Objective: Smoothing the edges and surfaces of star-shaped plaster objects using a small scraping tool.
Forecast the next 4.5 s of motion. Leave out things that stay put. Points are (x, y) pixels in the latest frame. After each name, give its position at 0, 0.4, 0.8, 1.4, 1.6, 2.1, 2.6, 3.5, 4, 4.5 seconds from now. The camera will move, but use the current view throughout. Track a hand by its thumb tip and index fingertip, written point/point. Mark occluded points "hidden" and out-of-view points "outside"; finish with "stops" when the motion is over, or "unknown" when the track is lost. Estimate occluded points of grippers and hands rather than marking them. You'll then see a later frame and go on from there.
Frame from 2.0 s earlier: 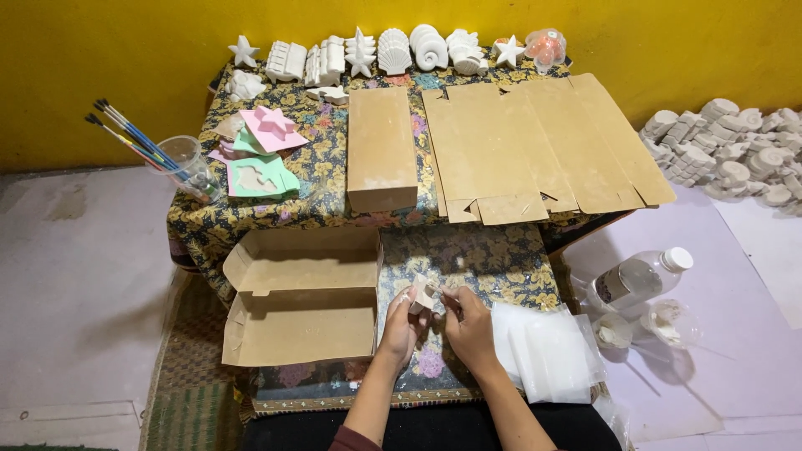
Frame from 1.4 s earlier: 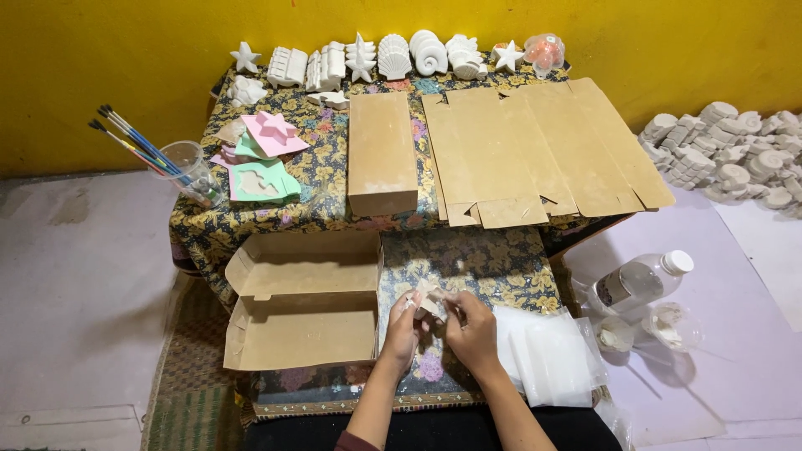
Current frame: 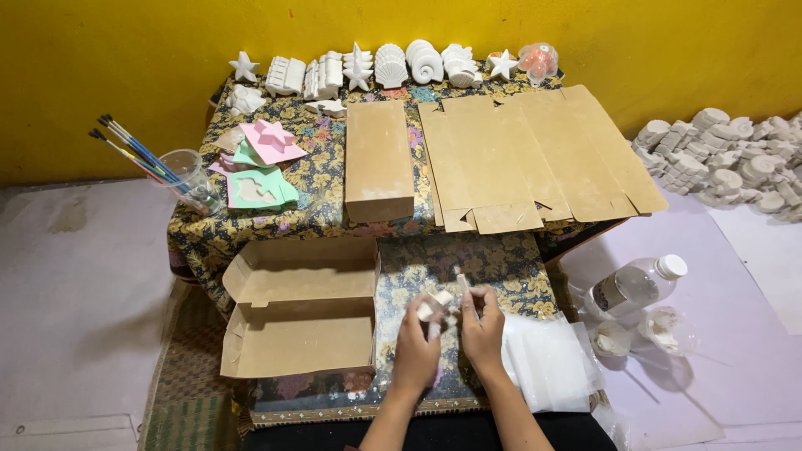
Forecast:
white plaster star: (434, 306) (435, 313) (430, 293) (426, 292) (426, 294) (429, 298) (429, 303) (426, 298) (428, 292) (424, 291)
small flat grey scraping tool: (464, 284) (462, 281) (453, 290) (436, 302) (441, 296) (430, 304) (433, 307) (454, 302) (462, 294) (442, 300)
left hand: (435, 321)/(430, 297) (429, 330)/(429, 307) (430, 299)/(419, 290) (414, 295)/(418, 282) (412, 294)/(417, 285) (417, 297)/(416, 299) (418, 297)/(418, 300) (413, 300)/(415, 299) (426, 301)/(414, 278) (424, 301)/(411, 276)
right hand: (465, 295)/(463, 299) (469, 291)/(463, 293) (456, 299)/(457, 302) (445, 316)/(446, 317) (448, 313)/(446, 309) (444, 316)/(440, 311) (446, 318)/(445, 318) (437, 316)/(450, 296) (445, 306)/(458, 289) (450, 318)/(453, 321)

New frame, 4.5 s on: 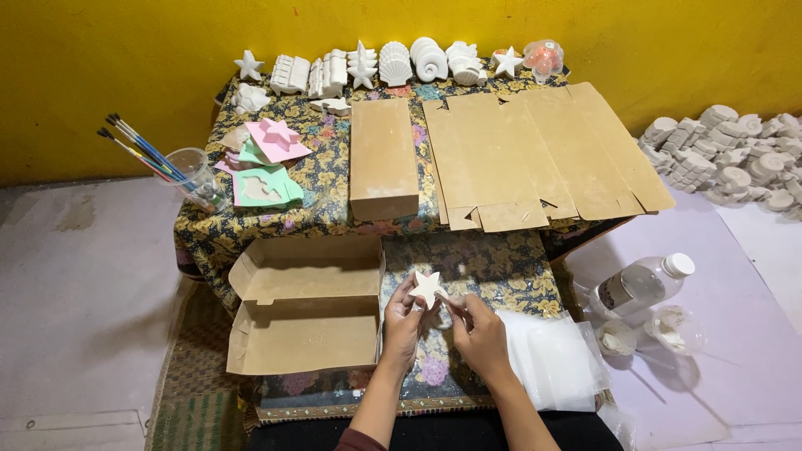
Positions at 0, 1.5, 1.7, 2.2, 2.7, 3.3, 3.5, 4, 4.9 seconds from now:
small flat grey scraping tool: (445, 297) (470, 294) (465, 298) (467, 297) (443, 297) (443, 297) (449, 292) (444, 296) (465, 301)
right hand: (453, 316)/(456, 318) (454, 299)/(465, 287) (450, 300)/(453, 294) (464, 297)/(461, 298) (459, 315)/(459, 317) (457, 315)/(457, 315) (454, 308)/(455, 312) (450, 311)/(454, 314) (449, 299)/(452, 309)

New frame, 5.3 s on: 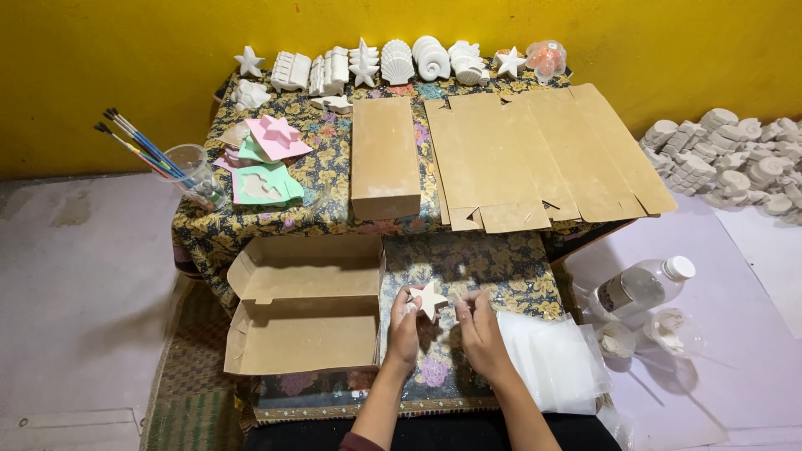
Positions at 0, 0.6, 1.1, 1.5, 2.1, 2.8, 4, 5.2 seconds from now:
small flat grey scraping tool: (457, 302) (441, 310) (441, 310) (441, 317) (438, 317) (456, 293) (453, 299) (466, 301)
left hand: (420, 298)/(426, 292) (423, 295)/(427, 284) (426, 297)/(425, 288) (433, 304)/(425, 288) (424, 297)/(425, 284) (434, 299)/(432, 283) stops
right hand: (459, 305)/(457, 311) (451, 317)/(459, 324) (449, 318)/(459, 326) (448, 321)/(457, 329) (446, 321)/(458, 330) (464, 308)/(466, 309) (461, 313)/(467, 319) (451, 303)/(454, 284)

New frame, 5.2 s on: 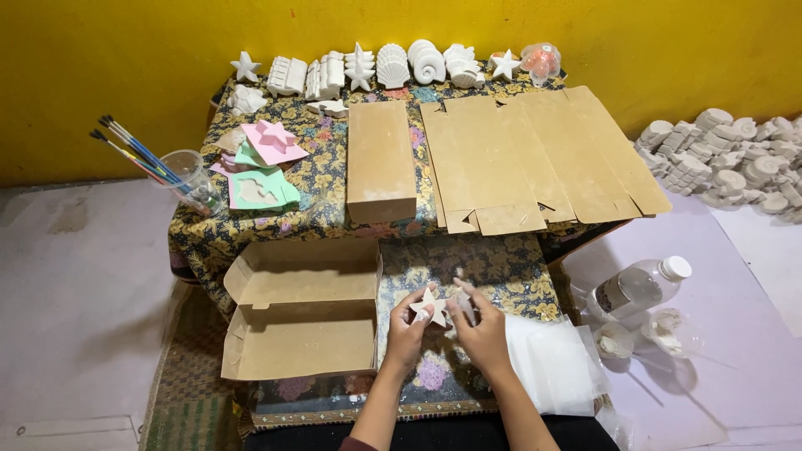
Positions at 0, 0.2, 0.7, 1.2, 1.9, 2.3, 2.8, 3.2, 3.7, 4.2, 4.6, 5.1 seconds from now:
small flat grey scraping tool: (462, 302) (465, 302) (470, 306) (447, 306) (451, 314) (453, 312) (453, 311) (459, 296) (447, 306) (451, 300) (456, 297) (473, 300)
right hand: (448, 303)/(450, 284) (450, 301)/(447, 294) (445, 308)/(445, 300) (457, 313)/(453, 304) (461, 317)/(463, 322) (461, 318)/(462, 321) (459, 317)/(463, 323) (463, 306)/(467, 314) (454, 314)/(459, 317) (457, 313)/(461, 319) (459, 307)/(463, 312) (459, 299)/(457, 305)

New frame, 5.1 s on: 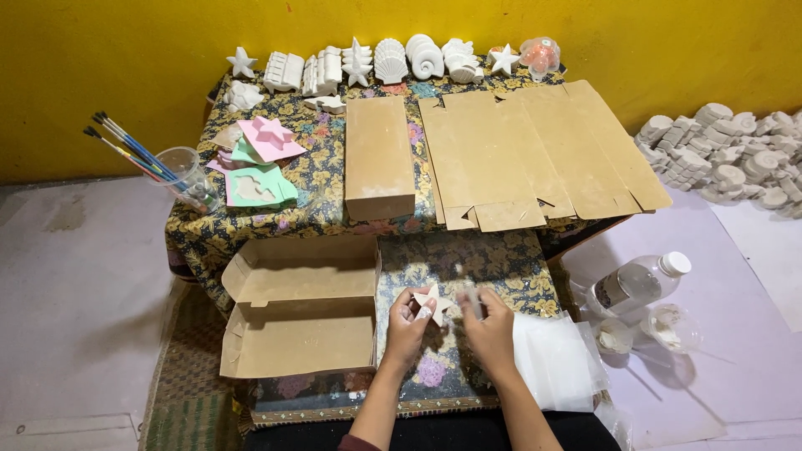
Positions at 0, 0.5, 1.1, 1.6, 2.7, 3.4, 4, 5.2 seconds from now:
small flat grey scraping tool: (471, 298) (475, 305) (452, 294) (448, 305) (447, 312) (446, 321) (456, 292) (446, 309)
right hand: (458, 297)/(456, 303) (448, 303)/(450, 301) (462, 307)/(462, 304) (456, 312)/(457, 315) (455, 314)/(458, 319) (453, 323)/(457, 327) (458, 303)/(465, 309) (453, 315)/(465, 323)

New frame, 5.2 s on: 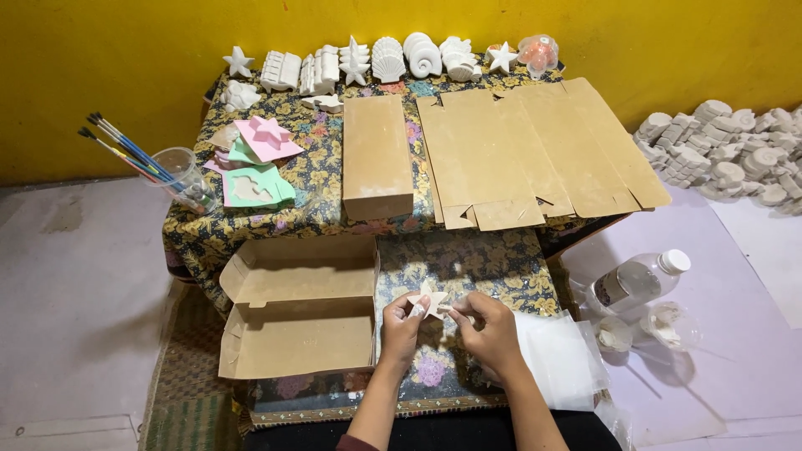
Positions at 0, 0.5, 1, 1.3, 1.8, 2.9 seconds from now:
small flat grey scraping tool: (446, 307) (446, 313) (470, 311) (467, 314) (455, 291) (453, 308)
right hand: (453, 313)/(465, 321) (453, 323)/(464, 328) (446, 313)/(443, 296) (445, 311)/(445, 299) (467, 302)/(468, 297) (473, 320)/(462, 316)

